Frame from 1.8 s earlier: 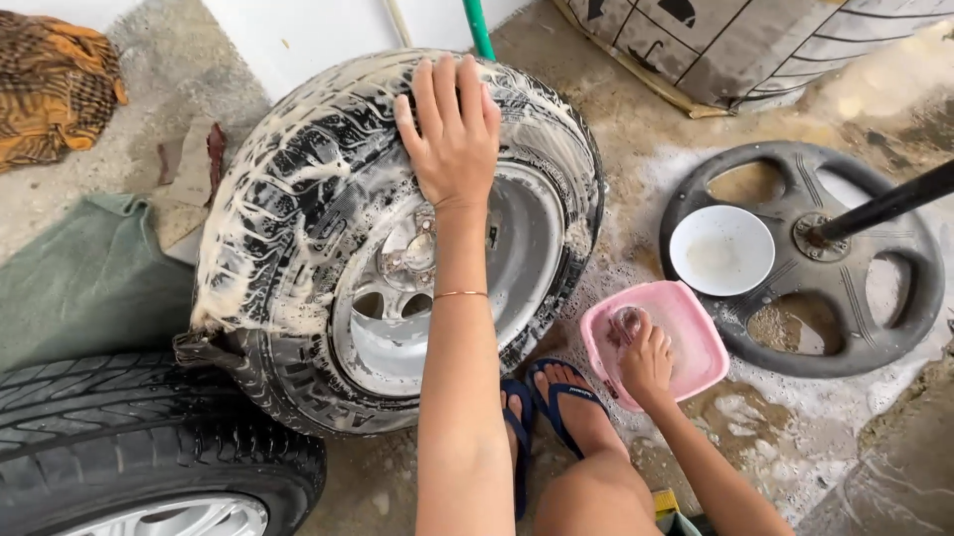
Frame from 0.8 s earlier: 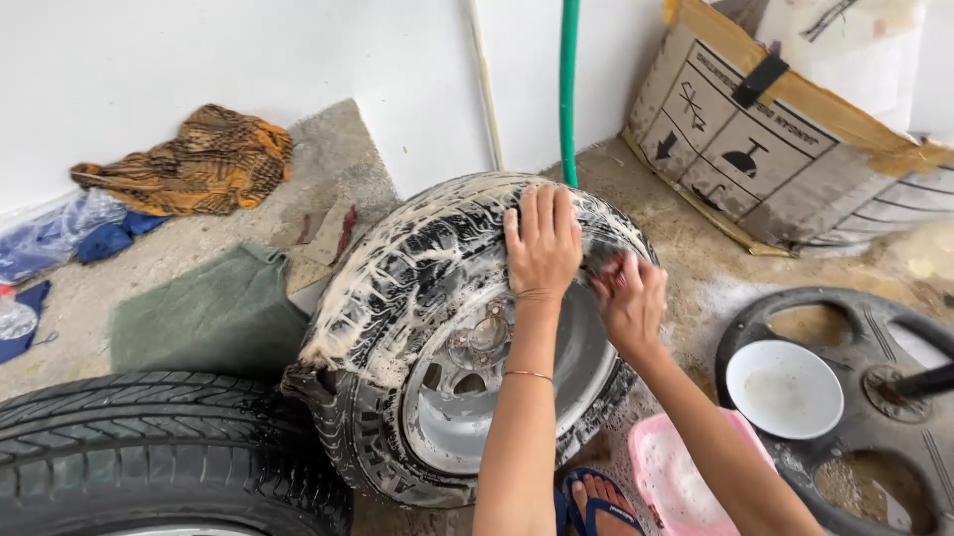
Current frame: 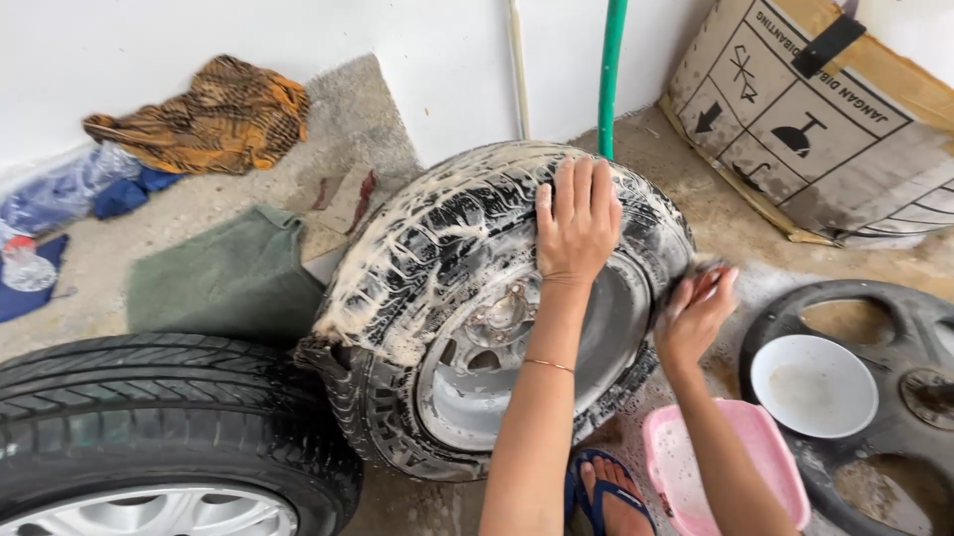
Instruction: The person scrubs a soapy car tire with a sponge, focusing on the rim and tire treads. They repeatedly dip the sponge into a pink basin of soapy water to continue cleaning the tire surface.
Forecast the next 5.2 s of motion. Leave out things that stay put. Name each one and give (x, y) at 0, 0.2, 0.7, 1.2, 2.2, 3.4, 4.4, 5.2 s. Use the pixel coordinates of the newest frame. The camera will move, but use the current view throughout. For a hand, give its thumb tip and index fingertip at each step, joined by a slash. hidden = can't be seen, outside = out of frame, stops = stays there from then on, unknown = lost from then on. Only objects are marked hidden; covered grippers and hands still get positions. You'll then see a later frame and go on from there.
brown wooden scrub brush: (701, 283) (661, 347) (615, 288) (496, 407) hidden (583, 358) (570, 368) (548, 368)
left hand: (614, 188)/(602, 165) (614, 188)/(600, 166) (617, 195)/(598, 166) (579, 277)/(594, 214) (439, 305)/(375, 273) (449, 297)/(384, 271) (453, 288)/(388, 266) (447, 294)/(384, 270)
right hand: (689, 286)/(735, 272) (642, 346)/(680, 334) (627, 304)/(611, 297) (548, 435)/(542, 408) (521, 422)/(516, 405) (576, 375)/(567, 347) (567, 388)/(552, 361) (575, 391)/(536, 375)

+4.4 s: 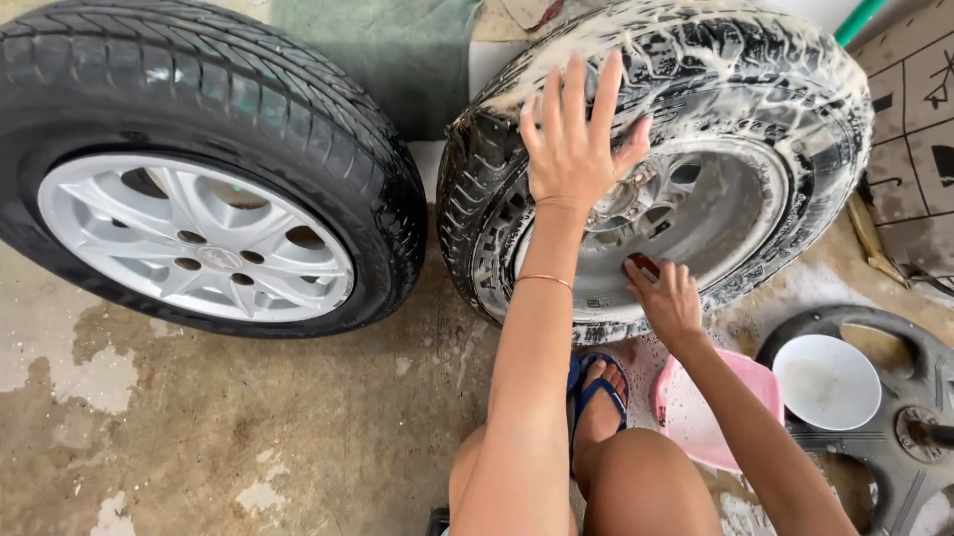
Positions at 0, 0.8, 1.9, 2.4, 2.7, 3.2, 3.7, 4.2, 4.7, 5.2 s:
brown wooden scrub brush: (642, 270) (623, 261) hidden hidden hidden (610, 337) (612, 331) (614, 325) (617, 319) (607, 356)
left hand: (650, 116)/(612, 57) (647, 117)/(612, 57) (627, 257)/(617, 256) (619, 255)/(618, 256) (612, 268)/(622, 273) (625, 267)/(632, 276) (644, 273)/(643, 269) (621, 262)/(628, 282) (612, 273)/(621, 276) (590, 345)/(604, 334)
right hand: (631, 286)/(629, 257) (634, 292)/(611, 262) (600, 312)/(597, 277) (614, 331)/(594, 304) (623, 327)/(601, 291) (629, 353)/(605, 305) (647, 356)/(617, 335) (639, 328)/(604, 304) (630, 314)/(610, 274) (600, 377)/(613, 347)

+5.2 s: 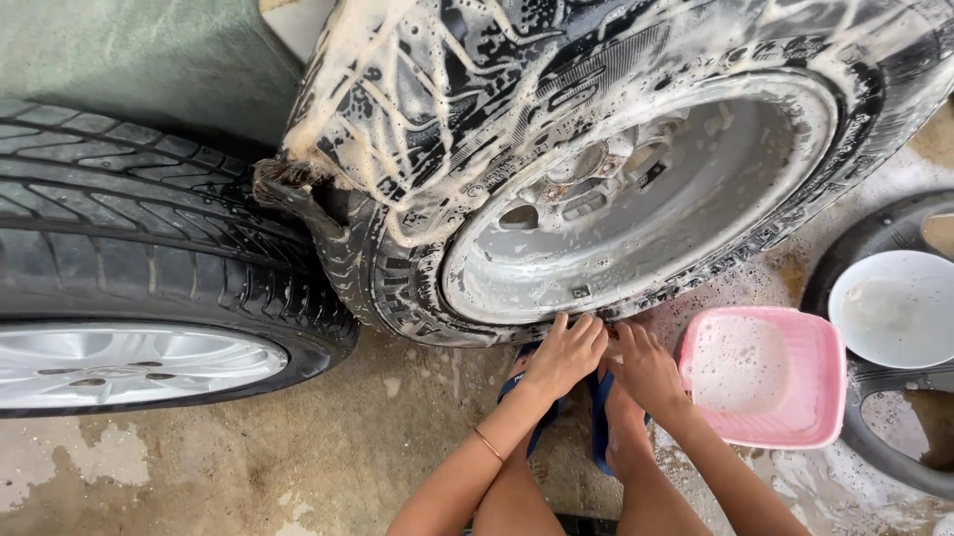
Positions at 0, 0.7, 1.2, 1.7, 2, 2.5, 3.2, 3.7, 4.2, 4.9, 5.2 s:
brown wooden scrub brush: (611, 348) (579, 299) (571, 311) (588, 288) (588, 294) (611, 272) (611, 263) (544, 260) (569, 242) (593, 276) (573, 302)
left hand: (586, 345)/(599, 333) (529, 327)/(522, 275) (536, 320)/(524, 275) (544, 313)/(525, 278) (545, 316)/(528, 279) (543, 315)/(526, 278) (534, 318)/(526, 280) (537, 321)/(532, 283) (538, 318)/(527, 281) (538, 319)/(525, 282) (535, 323)/(532, 273)
right hand: (609, 365)/(619, 327) (581, 335)/(581, 298) (567, 349)/(565, 305) (585, 323)/(583, 288) (570, 325)/(573, 289) (599, 305)/(605, 269) (602, 293)/(608, 259) (537, 293)/(543, 255) (566, 274)/(568, 240) (590, 311)/(586, 263) (574, 336)/(565, 300)

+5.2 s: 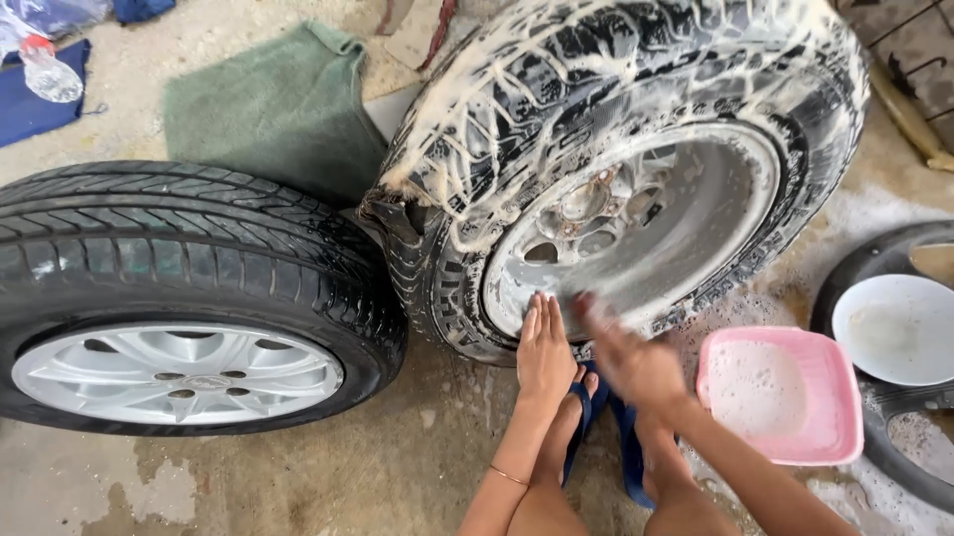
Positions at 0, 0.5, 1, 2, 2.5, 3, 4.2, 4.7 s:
brown wooden scrub brush: (589, 311) (592, 274) (615, 255) (633, 313) (664, 276) (646, 296) (618, 287) (806, 433)
left hand: (559, 342)/(554, 297) (552, 346)/(550, 296) (550, 347)/(545, 291) (600, 373)/(603, 311) (595, 369)/(600, 311) (601, 371)/(604, 310) (594, 375)/(596, 309) (637, 376)/(632, 343)
right hand: (592, 340)/(582, 309) (587, 310)/(601, 300) (603, 280)/(606, 250) (644, 326)/(634, 297) (699, 303)/(652, 282) (665, 333)/(650, 288) (614, 316)/(610, 271) (793, 447)/(838, 421)

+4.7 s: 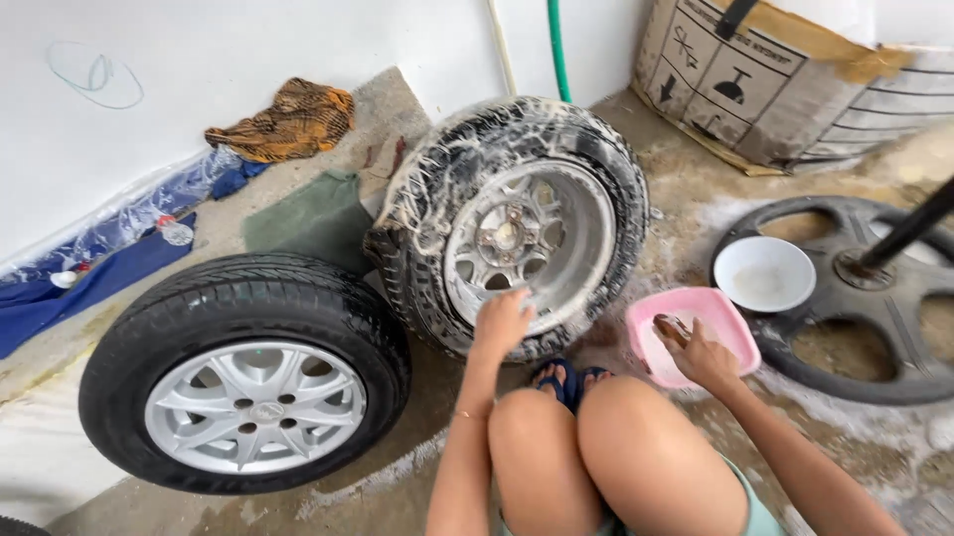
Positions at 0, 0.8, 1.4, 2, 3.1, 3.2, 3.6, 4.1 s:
brown wooden scrub brush: (671, 331) (649, 364) (649, 364) hidden hidden hidden hidden hidden
dark red scouring pad: hidden hidden (644, 297) (515, 279) (530, 281) (525, 267) (511, 275) (505, 268)
soapy red scouring pad: hidden hidden hidden (535, 284) (513, 310) (513, 310) (487, 301) (504, 290)
left hand: (537, 312)/(532, 297) (590, 299)/(591, 292) (562, 300)/(563, 292) (492, 281)/(496, 278) (499, 317)/(499, 315) (498, 312)/(498, 316) (479, 307)/(477, 311) (503, 306)/(503, 308)
right hand: (659, 337)/(690, 318) (662, 364)/(681, 356) (651, 293)/(656, 292) (494, 309)/(489, 284) (535, 290)/(521, 277) (530, 280)/(522, 265) (516, 286)/(508, 280) (514, 263)/(504, 265)

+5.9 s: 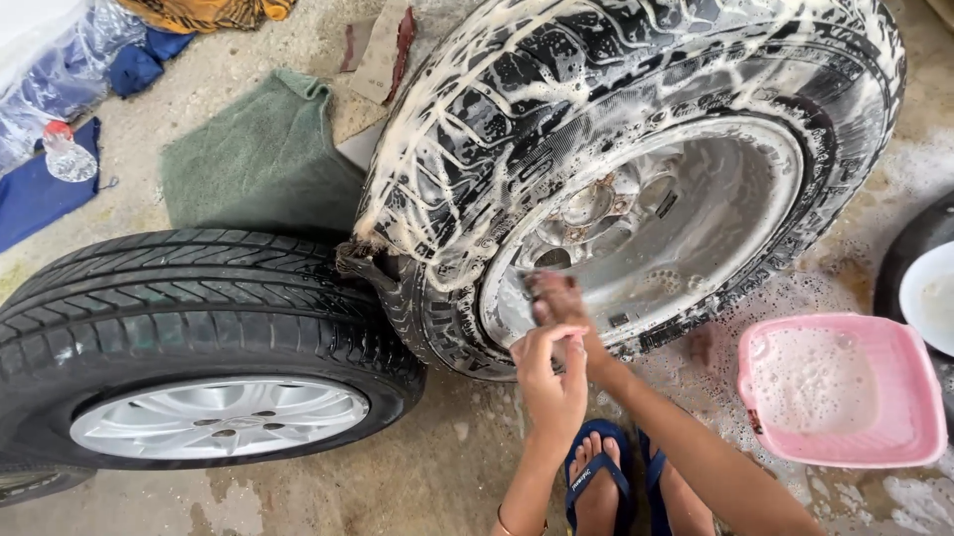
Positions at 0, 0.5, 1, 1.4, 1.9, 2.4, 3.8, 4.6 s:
dark red scouring pad: (546, 287) (612, 270) (588, 279) (575, 304) (615, 270) (654, 231) (557, 302) (595, 266)
left hand: (575, 339)/(579, 331) (537, 333)/(549, 325) (556, 346)/(554, 334) (559, 345)/(554, 326) (578, 339)/(549, 308) (626, 350)/(604, 306) (588, 358)/(564, 325) (583, 358)/(562, 328)
right hand: (556, 299)/(548, 289) (598, 294)/(593, 266) (586, 313)/(582, 294) (588, 319)/(580, 297) (610, 287)/(606, 279) (664, 256)/(656, 236) (582, 310)/(573, 289) (602, 292)/(595, 272)

